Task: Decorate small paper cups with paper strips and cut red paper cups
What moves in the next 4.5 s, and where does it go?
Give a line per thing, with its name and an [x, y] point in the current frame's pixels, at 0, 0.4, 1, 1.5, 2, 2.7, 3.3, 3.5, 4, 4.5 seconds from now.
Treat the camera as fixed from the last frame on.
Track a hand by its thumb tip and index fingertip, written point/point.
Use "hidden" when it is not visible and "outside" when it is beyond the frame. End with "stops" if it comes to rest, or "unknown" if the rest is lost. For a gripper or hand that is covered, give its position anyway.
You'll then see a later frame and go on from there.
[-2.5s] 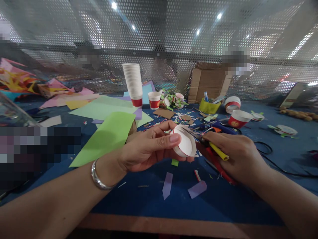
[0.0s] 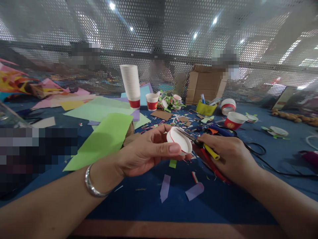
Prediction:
trimmed white paper cup base: [180, 141] [181, 144] [182, 144] [182, 146] [181, 149] [180, 141] [180, 144] [181, 145] stops
left hand: [185, 148]/[183, 137] [185, 149]/[180, 139] [181, 144]/[187, 139] [180, 145]/[191, 145] [178, 146]/[190, 148] [183, 147]/[176, 135] [182, 144]/[180, 136] [182, 145]/[182, 136] [181, 145]/[183, 138] [183, 147]/[184, 139]
right hand: [209, 149]/[195, 145] [206, 147]/[197, 148] [209, 148]/[195, 147] [208, 149]/[195, 147] [211, 151]/[197, 152] [209, 147]/[195, 144] [209, 149]/[195, 144] [205, 147]/[195, 143] [209, 148]/[196, 146] [208, 149]/[196, 148]

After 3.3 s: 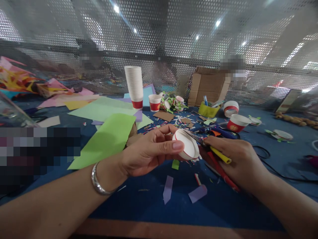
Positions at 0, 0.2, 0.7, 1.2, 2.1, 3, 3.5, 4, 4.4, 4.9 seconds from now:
scissors with red and yellow handles: [211, 154] [210, 154] [211, 154] [210, 155] [210, 152] [217, 138] [220, 139] [227, 128] [227, 127] [218, 145]
trimmed white paper cup base: [186, 145] [187, 145] [185, 146] [187, 147] [186, 144] [170, 130] [158, 141] [157, 144] stops
left hand: [188, 145]/[184, 137] [187, 146]/[186, 137] [186, 146]/[188, 139] [188, 148]/[188, 141] [186, 138]/[189, 143] [167, 123]/[177, 121] [161, 130]/[165, 131] [150, 108]/[156, 105] [149, 107]/[148, 101] [155, 115]/[148, 100]
right hand: [212, 151]/[199, 146] [208, 149]/[198, 144] [213, 150]/[199, 148] [212, 150]/[199, 150] [208, 150]/[199, 149] [200, 137]/[214, 143] [202, 136]/[219, 143] [209, 126]/[221, 134] [211, 126]/[218, 130] [203, 144]/[213, 146]

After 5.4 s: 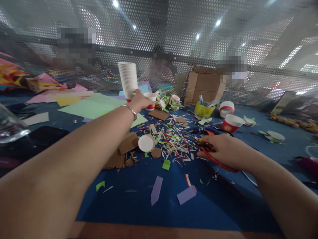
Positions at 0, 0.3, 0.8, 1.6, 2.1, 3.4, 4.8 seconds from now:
scissors with red and yellow handles: [207, 149] [206, 149] [210, 158] [211, 160] [211, 160] [206, 157] [198, 155]
short stack of red and white paper cups: [151, 101] [152, 101] [167, 105] [177, 134] [153, 99] [144, 104] [144, 104]
red and white paper cup with gold print: hidden hidden hidden [194, 132] [197, 121] [169, 109] [169, 110]
left hand: [155, 102]/[144, 94] [158, 102]/[148, 94] [170, 116]/[171, 96] [178, 146]/[184, 125] [154, 106]/[151, 95] [163, 113]/[164, 117] [170, 127]/[156, 112]
right hand: [198, 151]/[199, 146] [201, 152]/[201, 148] [205, 149]/[202, 143] [202, 134]/[203, 143] [209, 125]/[208, 127] [212, 157]/[206, 151] [203, 154]/[191, 158]

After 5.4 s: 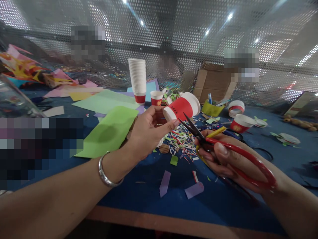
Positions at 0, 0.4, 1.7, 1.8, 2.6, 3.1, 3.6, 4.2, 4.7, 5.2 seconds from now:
scissors with red and yellow handles: [221, 147] [218, 145] [213, 153] stops
red and white paper cup with gold print: [182, 108] [192, 114] [193, 118] stops
left hand: [181, 122]/[171, 111] [190, 129]/[178, 116] [181, 136]/[184, 121] [180, 135]/[184, 121] [190, 132]/[179, 114] [187, 122]/[180, 123] [189, 126]/[181, 119] [194, 131]/[181, 116] [189, 127]/[180, 121] [190, 135]/[185, 119]
right hand: [216, 144]/[200, 148] [207, 140]/[211, 157] [187, 151]/[213, 173] [188, 150]/[213, 174] [185, 151]/[214, 176] [187, 153]/[205, 170] [186, 150]/[212, 174] [188, 148]/[213, 172] [186, 152]/[205, 167] [187, 150]/[206, 170]

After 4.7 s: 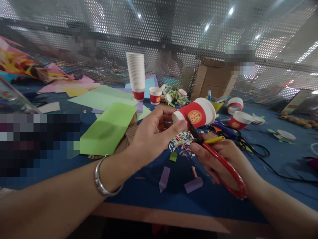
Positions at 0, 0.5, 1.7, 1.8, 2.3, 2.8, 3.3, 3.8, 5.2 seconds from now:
scissors with red and yellow handles: [212, 149] [212, 150] [213, 154] [214, 154] [216, 156] [213, 150] stops
left hand: [189, 123]/[179, 118] [190, 131]/[185, 116] [193, 132]/[180, 122] [191, 134]/[182, 121] [193, 139]/[186, 119] [187, 122]/[177, 115] [188, 127]/[181, 114] [188, 129]/[183, 119] [193, 129]/[183, 123]
right hand: [185, 148]/[204, 163] [186, 146]/[205, 165] [185, 150]/[206, 169] [185, 151]/[208, 170] [187, 153]/[197, 160] [186, 150]/[204, 158] [186, 151]/[202, 157] stops

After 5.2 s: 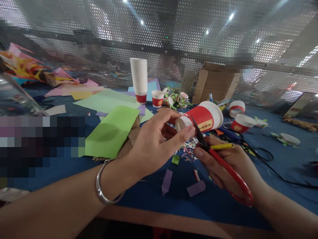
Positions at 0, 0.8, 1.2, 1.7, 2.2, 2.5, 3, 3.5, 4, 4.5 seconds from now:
scissors with red and yellow handles: [217, 155] [214, 154] [213, 154] [216, 145] [211, 148] [209, 148] [210, 146] [214, 146] [213, 152] [214, 153]
red and white paper cup with gold print: [201, 119] [200, 122] [200, 123] [204, 117] [195, 121] stops
white paper cup base: hidden hidden hidden [187, 121] [180, 129] [178, 131] [181, 132] [177, 126] [174, 120] [175, 120]
left hand: [196, 132]/[185, 126] [195, 136]/[185, 131] [197, 135]/[184, 131] [185, 125]/[183, 114] [191, 133]/[181, 125] [186, 134]/[180, 128] [193, 138]/[185, 125] [185, 133]/[181, 120] [178, 127]/[177, 113] [176, 130]/[178, 113]
right hand: [190, 152]/[203, 161] [187, 154]/[205, 165] [188, 149]/[212, 176] [193, 138]/[216, 167] [188, 143]/[207, 157] [187, 144]/[204, 155] [186, 144]/[204, 156] [193, 146]/[214, 164] [200, 157]/[203, 170] [207, 157]/[194, 162]

